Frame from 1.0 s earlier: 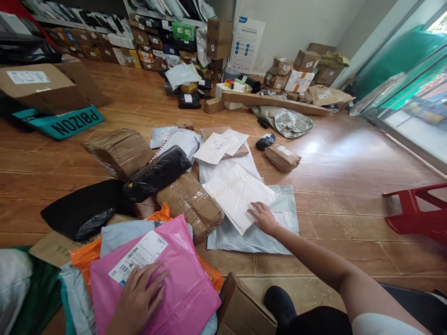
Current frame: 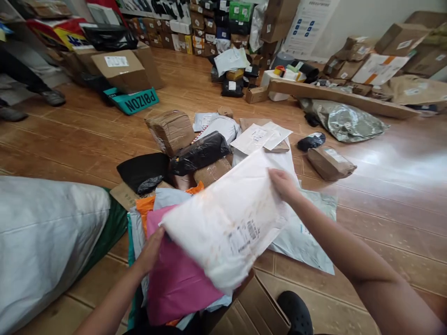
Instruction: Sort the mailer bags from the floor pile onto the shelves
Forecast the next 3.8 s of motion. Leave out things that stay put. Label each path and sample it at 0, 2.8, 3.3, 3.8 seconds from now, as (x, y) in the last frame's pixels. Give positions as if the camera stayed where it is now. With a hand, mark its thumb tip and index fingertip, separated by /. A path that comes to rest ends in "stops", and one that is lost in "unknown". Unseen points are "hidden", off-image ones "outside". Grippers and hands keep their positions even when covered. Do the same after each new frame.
stained white mailer: (225, 220) (139, 226) (164, 231) (187, 235)
pink mailer bag: (178, 274) hidden (173, 202) (183, 209)
large pale grey mailer bag: (306, 230) (216, 213) (206, 239) (207, 258)
blue-grey mailer bag: (171, 198) (145, 197) (157, 199) (185, 193)
orange mailer bag: (146, 207) (193, 301) (164, 308) (151, 308)
left hand: (162, 225)/(177, 219) (150, 236)/(146, 231) (171, 250)/(166, 235) (171, 258)/(160, 237)

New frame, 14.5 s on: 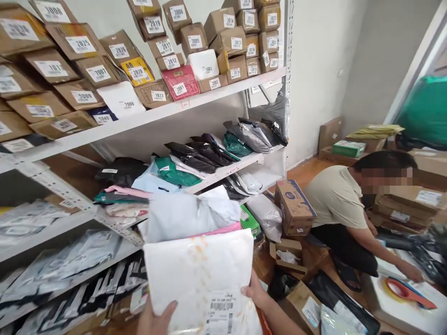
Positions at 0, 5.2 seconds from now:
stained white mailer: (200, 279) (272, 167)
pink mailer bag: (223, 229) (265, 169)
orange mailer bag: (263, 322) (262, 174)
right hand: (245, 294)/(237, 260) (269, 166)/(269, 170)

